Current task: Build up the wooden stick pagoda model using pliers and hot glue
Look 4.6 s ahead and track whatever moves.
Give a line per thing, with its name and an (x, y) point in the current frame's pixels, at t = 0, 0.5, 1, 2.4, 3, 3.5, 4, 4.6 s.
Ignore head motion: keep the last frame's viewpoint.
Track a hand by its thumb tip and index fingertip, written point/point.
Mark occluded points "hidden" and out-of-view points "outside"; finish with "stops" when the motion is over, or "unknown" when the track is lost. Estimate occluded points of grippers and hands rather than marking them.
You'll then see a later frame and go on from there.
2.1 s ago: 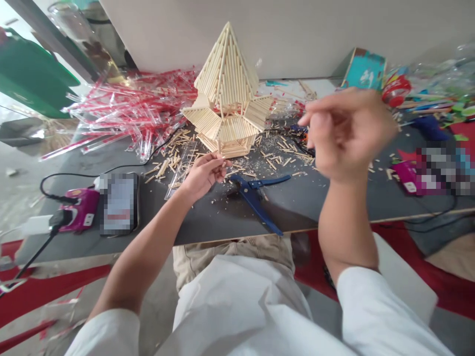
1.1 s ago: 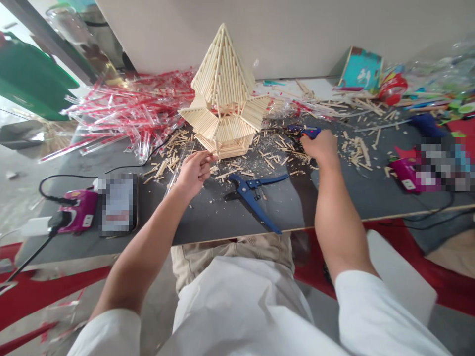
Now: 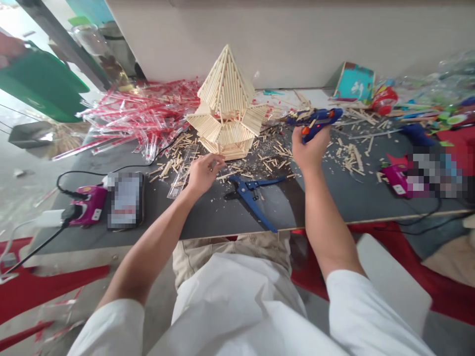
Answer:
blue hot glue gun: (318, 120) (287, 142) (281, 144) (276, 148) (273, 152) (273, 152) (275, 150) (275, 148)
right hand: (297, 129)/(307, 120) (279, 152)/(280, 151) (275, 153)/(275, 151) (276, 151)/(271, 149) (281, 151)/(273, 152) (276, 149)/(270, 152) (276, 151)/(270, 150) (276, 151)/(271, 147)

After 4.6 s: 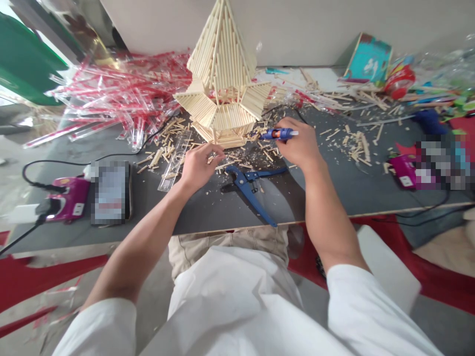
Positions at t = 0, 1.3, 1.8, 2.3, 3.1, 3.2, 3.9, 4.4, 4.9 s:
blue hot glue gun: (278, 134) (283, 130) (283, 130) (284, 130) (294, 126) (299, 124) (303, 133) stops
left hand: (220, 157)/(222, 157) (221, 156)/(222, 156) (219, 156)/(222, 157) (220, 156)/(222, 157) (221, 156)/(221, 156) (222, 156)/(220, 153) (230, 161)/(221, 153) stops
right hand: (279, 138)/(273, 134) (280, 140)/(276, 129) (279, 140)/(276, 129) (281, 140)/(277, 131) (286, 143)/(293, 140) (289, 143)/(298, 137) (234, 161)/(228, 157) (228, 163)/(229, 159) (228, 164)/(229, 161)

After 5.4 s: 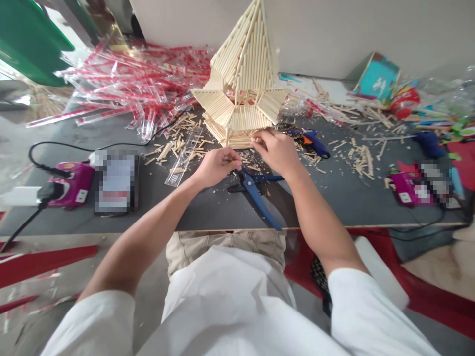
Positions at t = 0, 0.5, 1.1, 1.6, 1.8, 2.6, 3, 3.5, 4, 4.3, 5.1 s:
left hand: (242, 163)/(240, 163) (240, 151)/(241, 149) (251, 153)/(253, 144) (251, 153)/(253, 143) (252, 154)/(253, 141) (252, 154)/(254, 141) (252, 155)/(253, 142) (251, 155)/(252, 141) (250, 156)/(253, 141) (250, 156)/(252, 142) (251, 146)/(253, 144)
right hand: (255, 144)/(253, 140) (255, 143)/(252, 139) (256, 140)/(251, 138) (256, 140)/(255, 137) (259, 141)/(257, 139) (259, 143)/(256, 143) (264, 143)/(261, 142) (264, 143)/(258, 142) (260, 143)/(255, 142) (260, 145)/(254, 143) (254, 140)/(256, 144)

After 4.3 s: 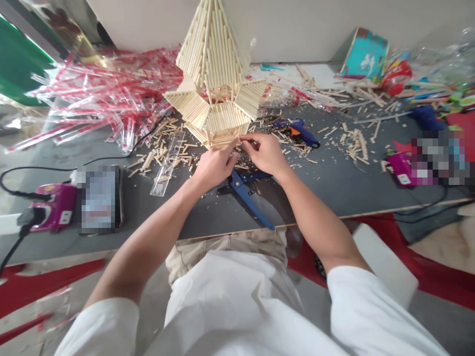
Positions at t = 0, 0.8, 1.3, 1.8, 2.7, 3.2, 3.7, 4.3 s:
left hand: (235, 155)/(236, 141) (234, 145)/(237, 142) (235, 147)/(237, 140) (234, 148)/(236, 141) (232, 152)/(234, 152) (201, 155)/(201, 154) (210, 154)/(210, 150) (242, 153)/(236, 138)
right hand: (243, 143)/(238, 141) (236, 138)/(240, 143) (234, 139)/(241, 143) (235, 138)/(241, 142) (252, 129)/(257, 144) (284, 123)/(288, 124) (286, 125)/(291, 122) (284, 124)/(286, 122)

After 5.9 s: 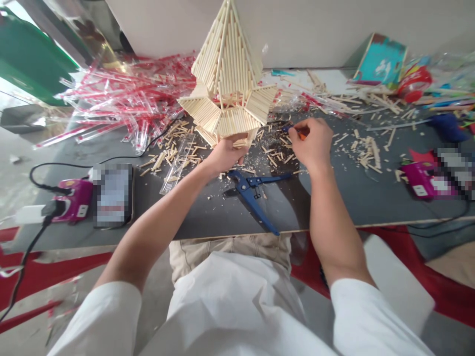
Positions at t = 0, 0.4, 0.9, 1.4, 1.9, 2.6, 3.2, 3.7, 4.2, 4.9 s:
blue hot glue gun: (299, 132) (299, 132) (299, 132) (304, 132) (309, 110) (265, 145) (251, 144) (253, 142) stops
left hand: (248, 149)/(250, 137) (247, 149)/(247, 142) (219, 155)/(216, 158) (200, 139)/(203, 146) (196, 139)/(200, 146) (204, 147)/(205, 148) (208, 151)/(206, 151) (210, 152)/(208, 153) stops
right hand: (292, 131)/(292, 129) (292, 131)/(292, 130) (294, 130)/(303, 128) (301, 139)/(313, 132) (292, 126)/(316, 116) (260, 151)/(268, 148) (259, 145)/(257, 136) (259, 147)/(257, 135) stops

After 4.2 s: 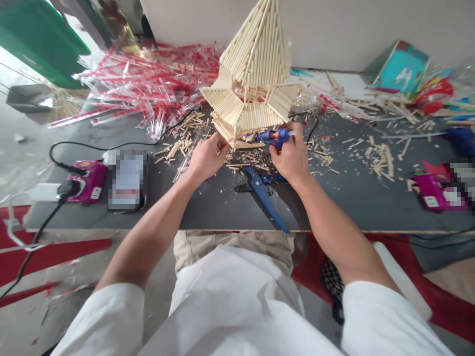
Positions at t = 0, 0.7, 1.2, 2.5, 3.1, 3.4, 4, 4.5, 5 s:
blue hot glue gun: (276, 136) (277, 137) (279, 135) (318, 132) (321, 137) stops
left hand: (226, 147)/(224, 148) (227, 147)/(224, 148) (226, 148)/(225, 148) (229, 144)/(227, 145) (236, 152)/(236, 153) (242, 151)/(238, 151) (238, 143)/(235, 144) (218, 120)/(228, 148) (246, 152)/(243, 143)
right hand: (272, 146)/(272, 131) (273, 146)/(272, 131) (276, 147)/(274, 132) (308, 146)/(320, 145) (308, 125)/(307, 126) (278, 141)/(277, 141) (252, 159)/(250, 159) (222, 165)/(223, 163) (228, 164)/(228, 159)

